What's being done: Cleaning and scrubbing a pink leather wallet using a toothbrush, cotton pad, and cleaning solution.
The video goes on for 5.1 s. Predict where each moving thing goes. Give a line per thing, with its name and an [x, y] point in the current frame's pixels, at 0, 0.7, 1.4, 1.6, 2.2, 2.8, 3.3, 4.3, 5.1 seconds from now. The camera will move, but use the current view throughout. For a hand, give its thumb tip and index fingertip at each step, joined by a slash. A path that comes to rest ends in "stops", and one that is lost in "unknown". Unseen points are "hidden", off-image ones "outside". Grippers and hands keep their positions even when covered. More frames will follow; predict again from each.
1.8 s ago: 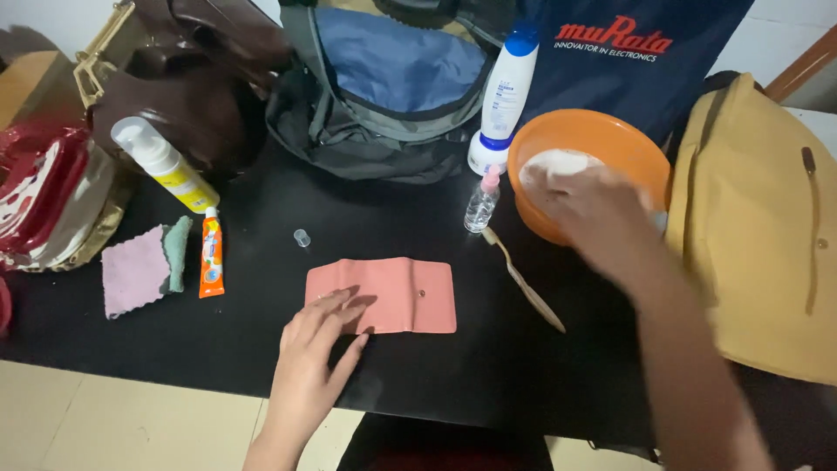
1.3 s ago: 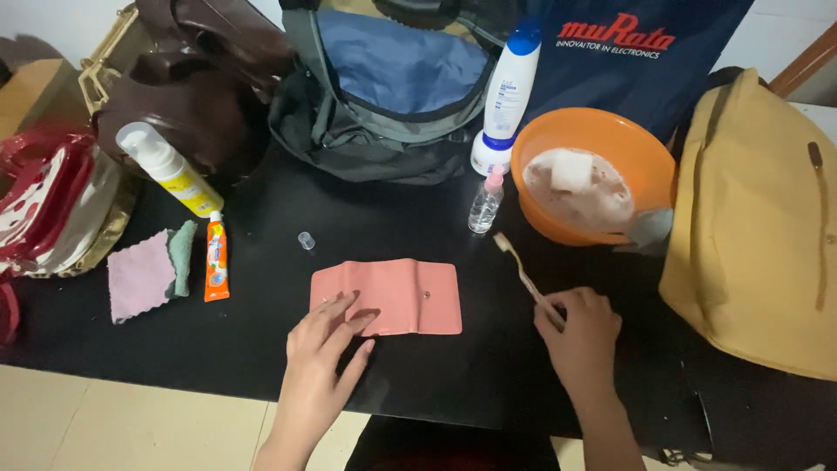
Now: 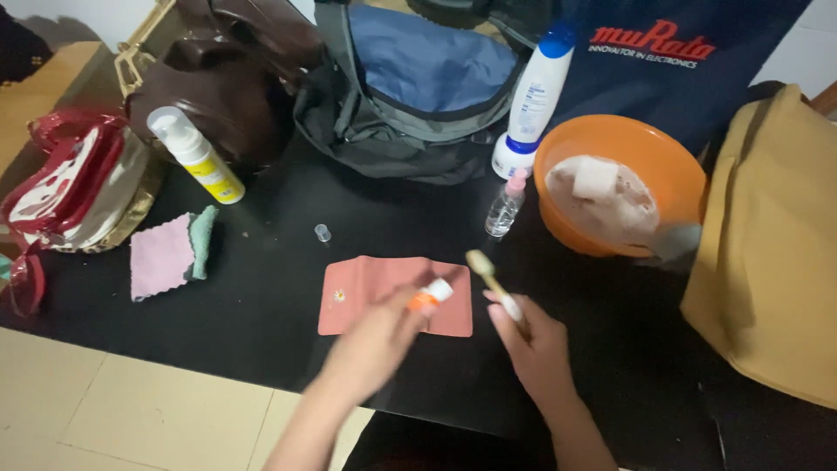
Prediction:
toothbrush: [505, 300] [474, 307] [537, 292] [516, 294] [494, 298] [486, 300] [482, 303] [693, 203] [691, 212]
orange toothpaste tube: [416, 305] [467, 327] [454, 314] [440, 307] [421, 300] [422, 300] [396, 287] [234, 263] [234, 263]
left hand: [430, 303]/[430, 284] [464, 338]/[453, 326] [459, 315]/[464, 331] [450, 306]/[466, 284] [428, 300]/[435, 319] [429, 302]/[435, 316] [402, 288]/[409, 306] [354, 288]/[349, 256] [403, 335]/[370, 259]
right hand: [495, 312]/[486, 298] [483, 330]/[488, 333] [529, 306]/[524, 291] [526, 312]/[520, 298] [510, 308]/[507, 297] [504, 314]/[498, 301] [501, 315]/[494, 304] [722, 208]/[690, 200] [728, 191]/[723, 217]

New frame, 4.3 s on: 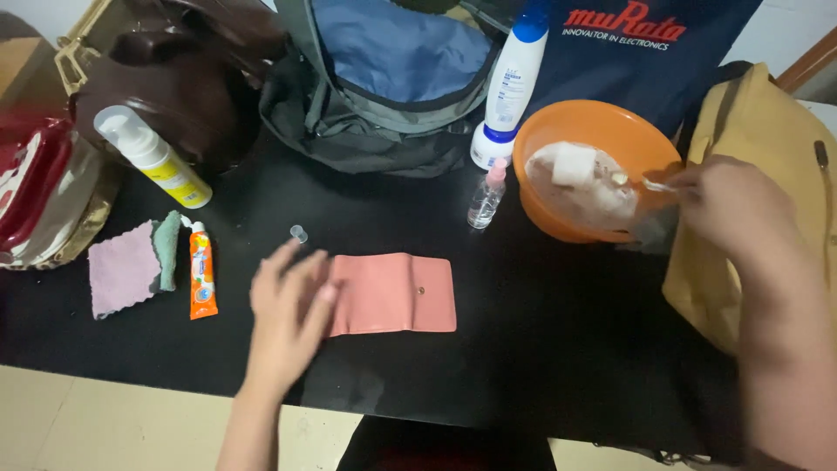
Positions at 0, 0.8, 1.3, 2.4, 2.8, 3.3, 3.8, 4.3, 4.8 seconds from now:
pink leather wallet: [381, 293] [381, 293] [389, 300] [416, 288] [410, 265] stops
toothbrush: [667, 186] [665, 195] [635, 238] [594, 260] [495, 320] [482, 340] [477, 348] [485, 331] [503, 326]
left hand: [331, 291]/[323, 258] [385, 337]/[346, 260] [389, 339]/[359, 266] [436, 303]/[394, 255] [413, 282]/[396, 223] stops
right hand: [695, 190]/[663, 183] [700, 173]/[696, 199] [650, 243]/[647, 250] [587, 291]/[605, 274] [508, 341]/[500, 318] [498, 361]/[488, 343] [497, 370]/[486, 349] [502, 355]/[499, 347] [522, 349]/[519, 337]

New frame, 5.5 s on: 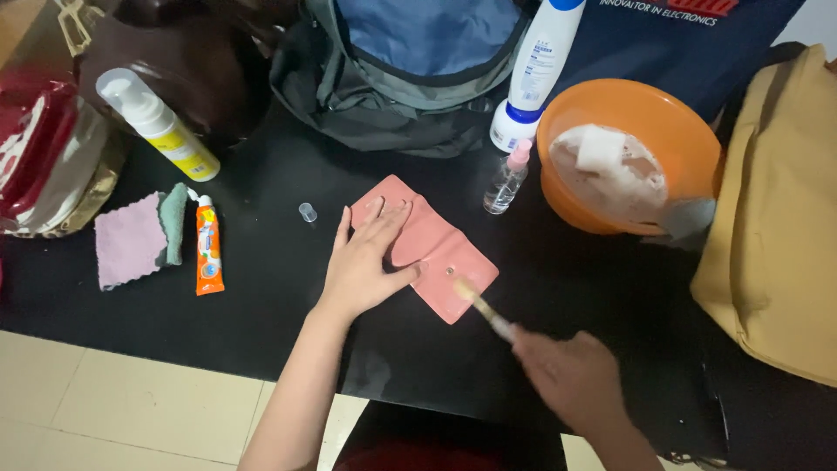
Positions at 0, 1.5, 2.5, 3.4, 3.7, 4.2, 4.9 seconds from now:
pink leather wallet: [422, 247] [412, 277] [416, 263] [416, 263] [417, 262] [421, 259] [428, 259]
toothbrush: [504, 327] [469, 346] [479, 343] [470, 318] [464, 331] [469, 336] [479, 337]
left hand: [421, 266]/[410, 208] [374, 279]/[438, 251] [396, 271]/[430, 235] [397, 270]/[430, 233] [399, 268]/[432, 234] [401, 267]/[431, 228] [419, 276]/[408, 236]
right hand: [521, 352]/[513, 331] [499, 369]/[478, 345] [510, 353]/[490, 341] [500, 339]/[486, 320] [496, 347]/[480, 330] [496, 360]/[479, 335] [498, 367]/[487, 343]

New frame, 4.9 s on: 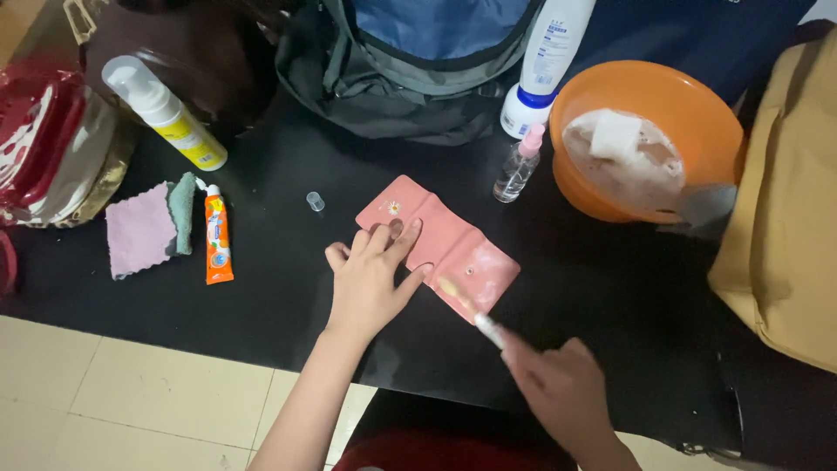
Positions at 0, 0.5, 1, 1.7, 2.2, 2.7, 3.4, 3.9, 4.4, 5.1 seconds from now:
toothbrush: [488, 327] [503, 329] [500, 335] [517, 290] [509, 279] [502, 266] [486, 290] [496, 306] [511, 307] [507, 298]
left hand: [427, 265]/[416, 225] [427, 265]/[415, 225] [428, 267]/[417, 225] [428, 267]/[416, 226] [423, 265]/[418, 226] [426, 270]/[416, 227] [423, 264]/[417, 223] [407, 257]/[418, 226] [409, 259]/[417, 225] [414, 259]/[417, 226]
right hand: [507, 357]/[496, 333] [526, 361]/[516, 334] [527, 367]/[513, 336] [534, 320]/[527, 293] [538, 305]/[521, 284] [542, 263]/[524, 258] [516, 316]/[488, 282] [525, 337]/[507, 309] [534, 343]/[525, 317] [519, 337]/[514, 305]

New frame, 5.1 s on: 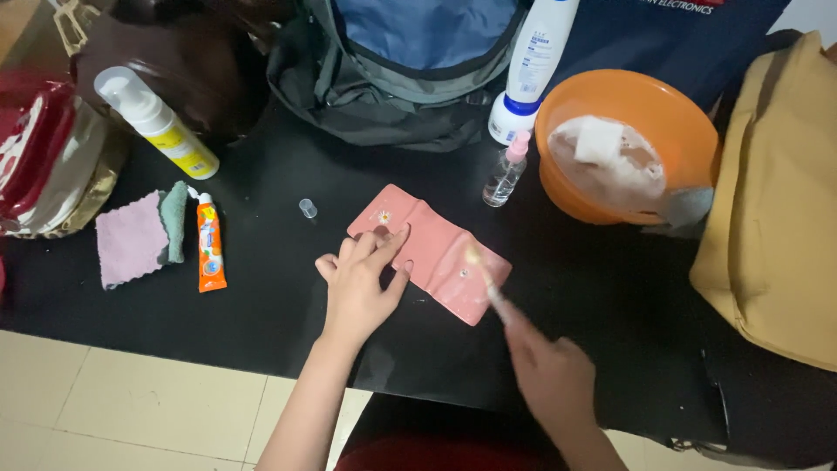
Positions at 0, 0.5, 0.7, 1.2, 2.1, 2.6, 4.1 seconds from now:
pink leather wallet: [429, 253] [428, 253] [427, 253] [428, 253] [427, 257] [427, 256] [436, 275]
toothbrush: [498, 300] [492, 291] [502, 287] [494, 308] [503, 281] [497, 268] [454, 300]
left hand: [406, 263]/[409, 230] [407, 263]/[408, 231] [407, 264]/[405, 231] [406, 263]/[407, 232] [408, 271]/[405, 244] [408, 274]/[405, 245] [418, 314]/[375, 272]
right hand: [511, 338]/[506, 306] [509, 331]/[501, 303] [518, 319]/[514, 290] [514, 339]/[509, 314] [525, 288]/[522, 289] [515, 272]/[523, 284] [471, 324]/[465, 307]

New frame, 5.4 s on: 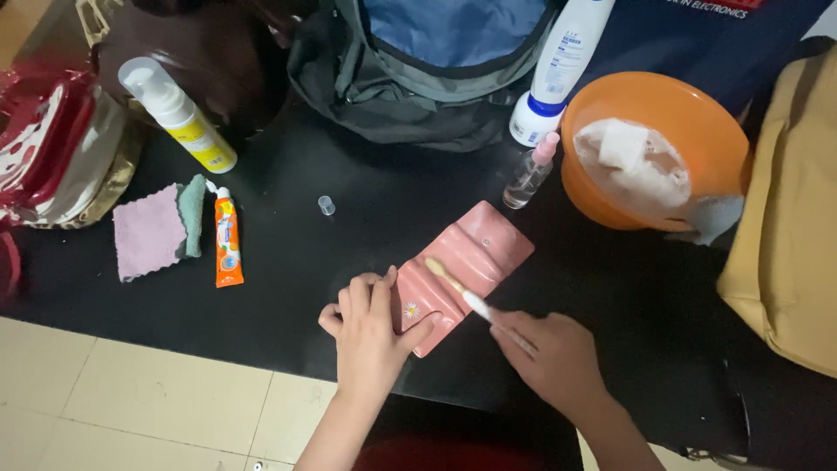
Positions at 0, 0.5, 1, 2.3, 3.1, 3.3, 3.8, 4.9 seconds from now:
toothbrush: [479, 305] [493, 305] [503, 301] [506, 322] [503, 343] [517, 328] [526, 330] [516, 356]
left hand: [439, 318]/[394, 275] [439, 319]/[413, 271] stops
right hand: [500, 336]/[493, 318] [516, 342]/[515, 332] [523, 332]/[523, 322] [528, 357]/[529, 350] [528, 379]/[517, 356] [537, 362]/[544, 360] [547, 362]/[543, 350] [541, 392]/[529, 369]

